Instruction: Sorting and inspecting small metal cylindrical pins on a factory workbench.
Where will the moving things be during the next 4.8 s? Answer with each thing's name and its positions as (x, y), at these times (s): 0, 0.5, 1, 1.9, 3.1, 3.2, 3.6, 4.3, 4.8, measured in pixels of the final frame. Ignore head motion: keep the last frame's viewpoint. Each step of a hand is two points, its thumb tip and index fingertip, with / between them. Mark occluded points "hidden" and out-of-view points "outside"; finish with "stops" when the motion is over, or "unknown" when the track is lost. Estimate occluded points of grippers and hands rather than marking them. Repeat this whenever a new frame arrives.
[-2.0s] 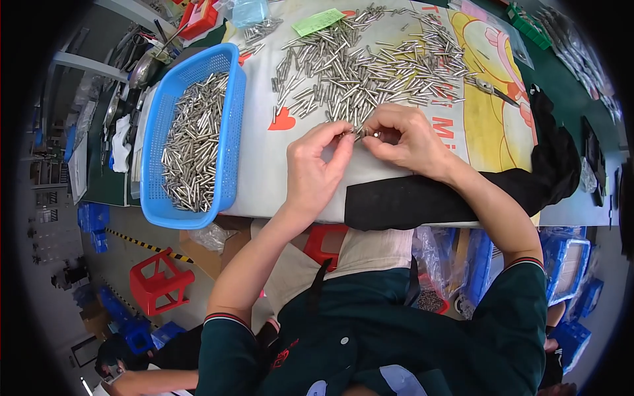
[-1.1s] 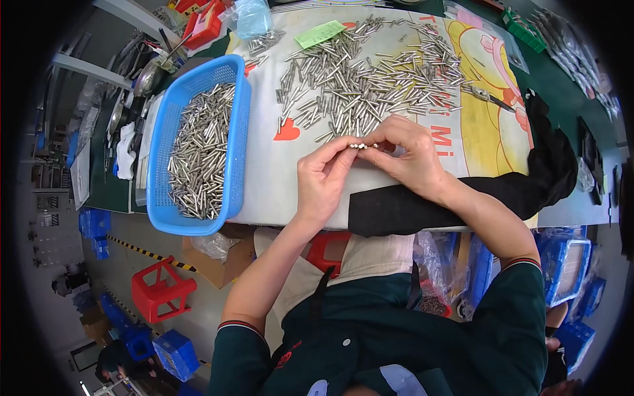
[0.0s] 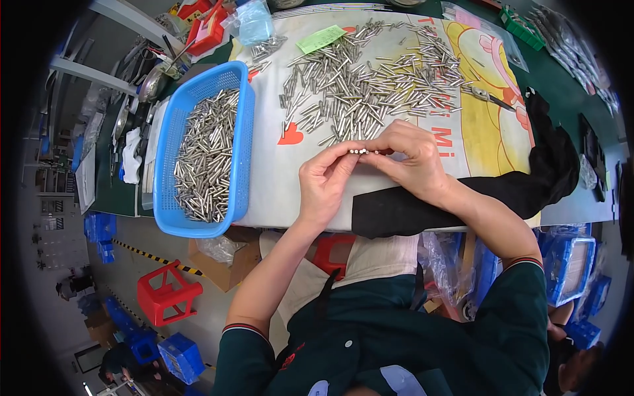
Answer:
bunch of metal pins: (361, 151) (360, 157) (366, 160) (370, 162) (363, 167) (319, 155) hidden hidden hidden
left hand: (351, 155)/(359, 144) (348, 151)/(358, 152) (351, 154)/(362, 159) (355, 158)/(367, 160) (353, 161)/(369, 171) (310, 151)/(327, 157) (184, 147)/(176, 133) (323, 154)/(319, 151) (310, 153)/(311, 148)
right hand: (363, 158)/(363, 146) (363, 161)/(365, 153) (364, 155)/(363, 153) (363, 148)/(364, 152) (378, 125)/(384, 136) (386, 117)/(390, 124) (384, 155)/(373, 147) (379, 147)/(380, 145) (357, 141)/(357, 135)

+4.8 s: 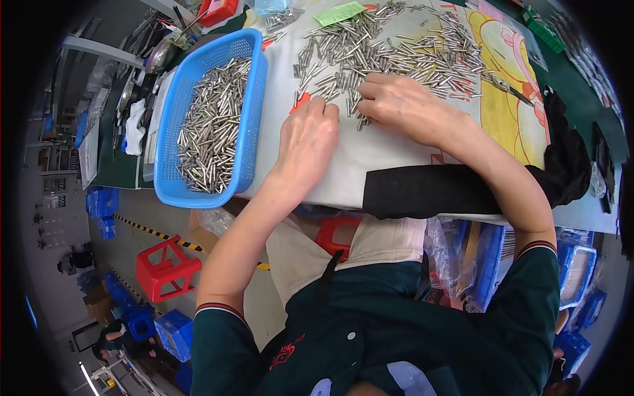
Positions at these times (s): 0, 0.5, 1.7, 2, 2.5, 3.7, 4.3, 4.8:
bunch of metal pins: hidden hidden hidden hidden hidden (359, 137) (357, 136) (333, 132)
left hand: (322, 125)/(324, 120) (334, 112)/(338, 105) (321, 118)/(324, 116) (326, 111)/(335, 104) (326, 122)/(331, 116) (352, 139)/(351, 134) (350, 137)/(350, 133) (334, 137)/(336, 133)
right hand: (373, 116)/(373, 110) (378, 123)/(381, 121) (383, 135)/(382, 130) (384, 138)/(383, 132) (375, 136)/(374, 135) (371, 145)/(369, 135) (370, 146)/(368, 137) (368, 127)/(366, 119)

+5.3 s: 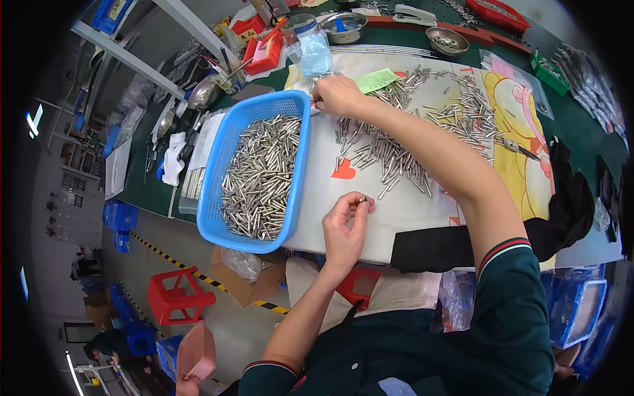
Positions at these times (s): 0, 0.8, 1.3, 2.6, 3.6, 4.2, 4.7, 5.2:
bunch of metal pins: (363, 200) (363, 196) (364, 196) (365, 199) (370, 196) (377, 197) (374, 199) (379, 208)
left hand: (360, 203)/(362, 200) (362, 201)/(362, 198) (363, 201)/(363, 197) (364, 201)/(363, 197) (366, 200)/(369, 194) (374, 200)/(379, 193) (373, 205)/(376, 191) (369, 199)/(383, 197)
right hand: (318, 107)/(317, 103) (407, 195)/(406, 193) (409, 208)/(414, 204) (388, 182)/(390, 178) (377, 201)/(378, 195) (379, 198)/(384, 195) (379, 202)/(383, 194) (378, 195)/(380, 194)

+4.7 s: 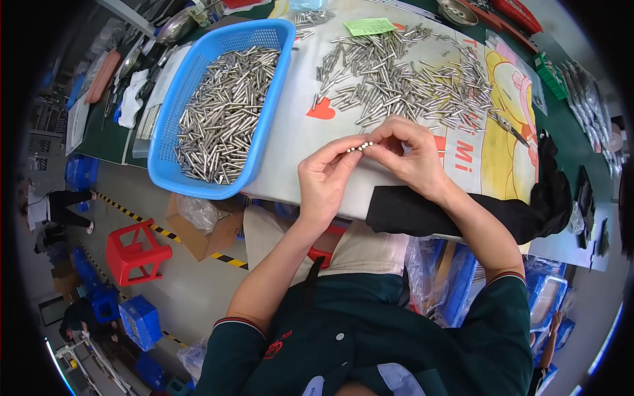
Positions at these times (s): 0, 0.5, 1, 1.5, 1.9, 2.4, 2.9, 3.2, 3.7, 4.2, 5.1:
bunch of metal pins: (360, 148) (362, 158) (364, 163) (361, 163) (240, 115) hidden hidden hidden hidden hidden hidden
left hand: (357, 154)/(362, 139) (354, 147)/(368, 147) (357, 152)/(373, 154) (355, 155)/(372, 153) (238, 114)/(257, 109) (351, 143)/(348, 135) (361, 123)/(360, 119) (354, 128)/(356, 124) (343, 145)/(348, 138) (343, 142)/(347, 139) (344, 127)/(344, 119)
right hand: (364, 152)/(370, 143) (364, 144)/(365, 143) (362, 149)/(364, 147) (361, 149)/(365, 143) (403, 104)/(406, 107) (390, 116)/(393, 115) (397, 110)/(399, 108) (404, 121)/(407, 120) (393, 121)/(395, 118) (372, 112)/(373, 110) (368, 114)/(372, 110)

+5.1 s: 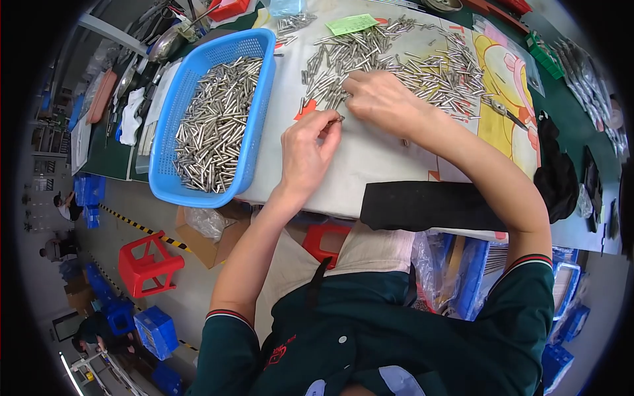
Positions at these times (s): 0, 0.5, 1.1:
bunch of metal pins: (339, 118) (349, 114) (354, 121)
left hand: (334, 127)/(333, 119) (337, 119)/(339, 113) (344, 126)/(347, 117)
right hand: (358, 111)/(361, 108) (360, 121)/(358, 114) (358, 129)/(357, 120)

